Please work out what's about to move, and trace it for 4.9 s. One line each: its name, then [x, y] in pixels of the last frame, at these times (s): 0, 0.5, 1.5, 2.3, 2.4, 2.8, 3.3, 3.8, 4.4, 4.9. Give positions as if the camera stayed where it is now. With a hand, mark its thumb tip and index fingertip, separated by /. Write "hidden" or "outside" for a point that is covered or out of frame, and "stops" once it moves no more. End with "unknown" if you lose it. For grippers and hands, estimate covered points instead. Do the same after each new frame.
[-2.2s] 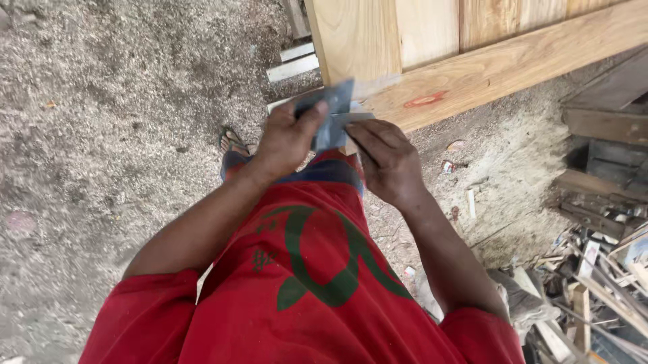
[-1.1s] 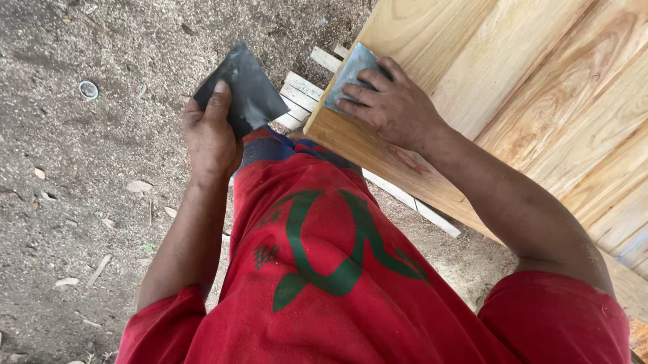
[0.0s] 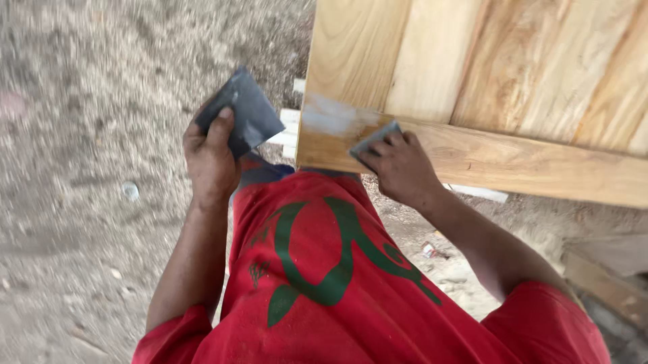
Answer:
large gray square scraper blade: [241, 113] [259, 76] [167, 73] outside outside outside outside outside outside outside
small dark scraper blade: [377, 145] [286, 106] [243, 82] outside outside outside outside outside outside outside
left hand: [225, 110]/[228, 95] [242, 71]/[259, 63] [156, 42]/[181, 50] outside outside outside outside outside outside outside
right hand: [383, 163]/[362, 149] [273, 121]/[288, 90] [238, 76]/[271, 63] outside outside outside outside outside outside outside

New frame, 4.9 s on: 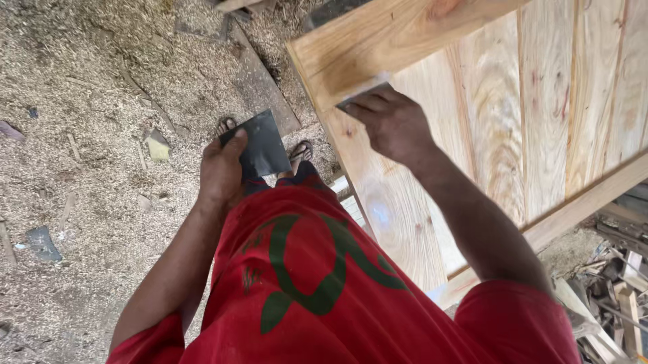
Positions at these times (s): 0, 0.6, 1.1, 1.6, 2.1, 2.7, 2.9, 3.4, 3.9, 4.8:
large gray square scraper blade: [257, 146] [246, 133] [235, 116] [342, 114] [398, 112] [355, 75] [339, 58] [292, 65] [270, 65] [285, 59]
small dark scraper blade: [362, 95] [368, 92] [334, 99] [386, 124] [402, 144] [486, 125] [504, 69] [562, 14] [529, 48] [500, 43]
left hand: [240, 124]/[250, 124] [227, 117]/[238, 116] [222, 96]/[232, 96] [336, 99]/[347, 100] [403, 104]/[406, 95] [348, 58]/[349, 56] [330, 47]/[332, 45] [276, 54]/[281, 62] [252, 58]/[262, 59] [267, 44]/[275, 44]
right hand: [368, 117]/[344, 104] [377, 109]/[362, 90] [342, 117]/[331, 90] [373, 148]/[391, 125] [398, 164]/[405, 139] [486, 142]/[486, 127] [506, 74]/[493, 64] [557, 35]/[550, 16] [530, 66]/[526, 51] [504, 58]/[491, 43]

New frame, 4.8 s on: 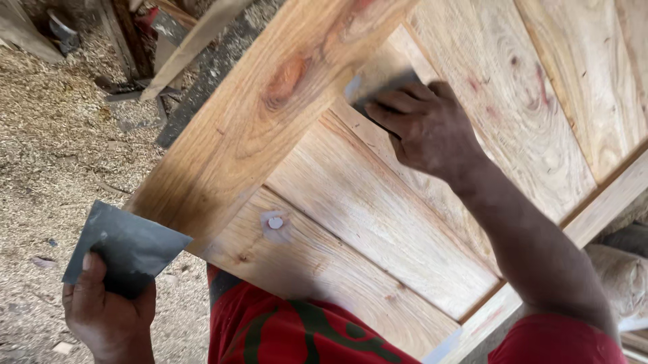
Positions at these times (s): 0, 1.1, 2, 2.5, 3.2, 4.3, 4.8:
large gray square scraper blade: [126, 249] [133, 250] [124, 255] [119, 258] [138, 257] [141, 278] [196, 269]
small dark scraper blade: [387, 98] [349, 100] [385, 118] [394, 127] [413, 150] [402, 152] [420, 162]
left hand: [89, 256]/[104, 243] [100, 257]/[116, 247] [95, 268]/[109, 251] [85, 274]/[99, 261] [107, 273]/[121, 252] [102, 289]/[119, 266] [165, 275]/[179, 257]
right hand: [401, 113]/[375, 104] [366, 125]/[355, 101] [389, 129]/[359, 119] [400, 151]/[376, 138] [414, 162]/[392, 149] [415, 158]/[387, 154] [433, 165]/[402, 168]

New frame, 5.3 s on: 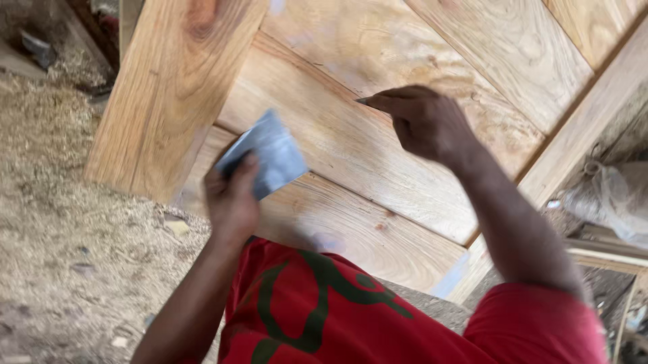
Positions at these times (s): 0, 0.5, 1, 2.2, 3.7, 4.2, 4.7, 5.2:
large gray square scraper blade: [265, 156] [314, 150] [311, 134] [299, 164] [300, 169] [302, 155] [295, 173] [297, 162]
small dark scraper blade: [373, 101] [374, 152] [450, 103] [453, 66] [496, 25] [500, 7] outside hidden
left hand: [253, 157]/[253, 142] [306, 149]/[308, 132] [298, 136]/[298, 121] [288, 161]/[291, 150] [290, 163]/[291, 151] [293, 149]/[294, 137] [285, 165]/[284, 151] [290, 170]/[288, 159]
right hand: [395, 105]/[368, 103] [387, 168]/[373, 147] [456, 113]/[450, 99] [459, 75]/[447, 65] [512, 33]/[501, 16] [519, 5]/outside outside [463, 9]/outside

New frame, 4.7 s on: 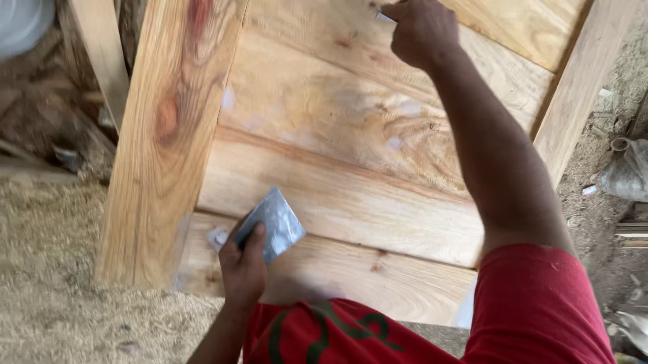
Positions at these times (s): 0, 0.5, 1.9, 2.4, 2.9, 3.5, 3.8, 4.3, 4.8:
large gray square scraper blade: [269, 225] [272, 214] [336, 348] [369, 262] [381, 233] [367, 218] [363, 217] [374, 215] [371, 225]
small dark scraper blade: [387, 17] hidden [399, 315] [510, 193] [493, 170] [505, 183] [489, 178] [496, 188] [494, 180]
left hand: [258, 221]/[258, 206] [265, 224]/[263, 212] [329, 363]/[334, 334] [361, 261]/[364, 250] [373, 231]/[375, 220] [362, 216]/[362, 208] [359, 212]/[359, 204] [370, 213]/[370, 204] [371, 215]/[367, 207]
right hand: [414, 28]/[377, 12] [407, 38]/[389, 29] [404, 328]/[395, 315] [519, 185]/[514, 177] [496, 178]/[490, 181] [514, 175]/[503, 175] [500, 168]/[493, 169] [513, 182]/[500, 182] [506, 170]/[495, 168]

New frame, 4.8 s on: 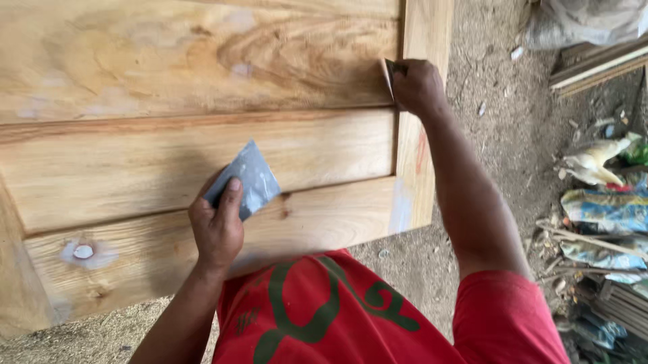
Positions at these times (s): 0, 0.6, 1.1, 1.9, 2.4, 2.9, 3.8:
large gray square scraper blade: [244, 182] [279, 143] [289, 155] [300, 182] [306, 192] [220, 145] [209, 127]
small dark scraper blade: [392, 78] [325, 131] [394, 131] [349, 196] [365, 198] [402, 110] [370, 81]
left hand: [234, 172]/[236, 162] [268, 137]/[279, 143] [265, 152]/[282, 139] [293, 182]/[299, 168] [300, 173]/[312, 172] [193, 137]/[201, 127] [188, 129]/[198, 133]
right hand: [398, 62]/[390, 64] [337, 139]/[332, 115] [412, 145]/[415, 114] [355, 210]/[354, 185] [355, 197]/[376, 182] [401, 98]/[404, 84] [377, 79]/[373, 71]

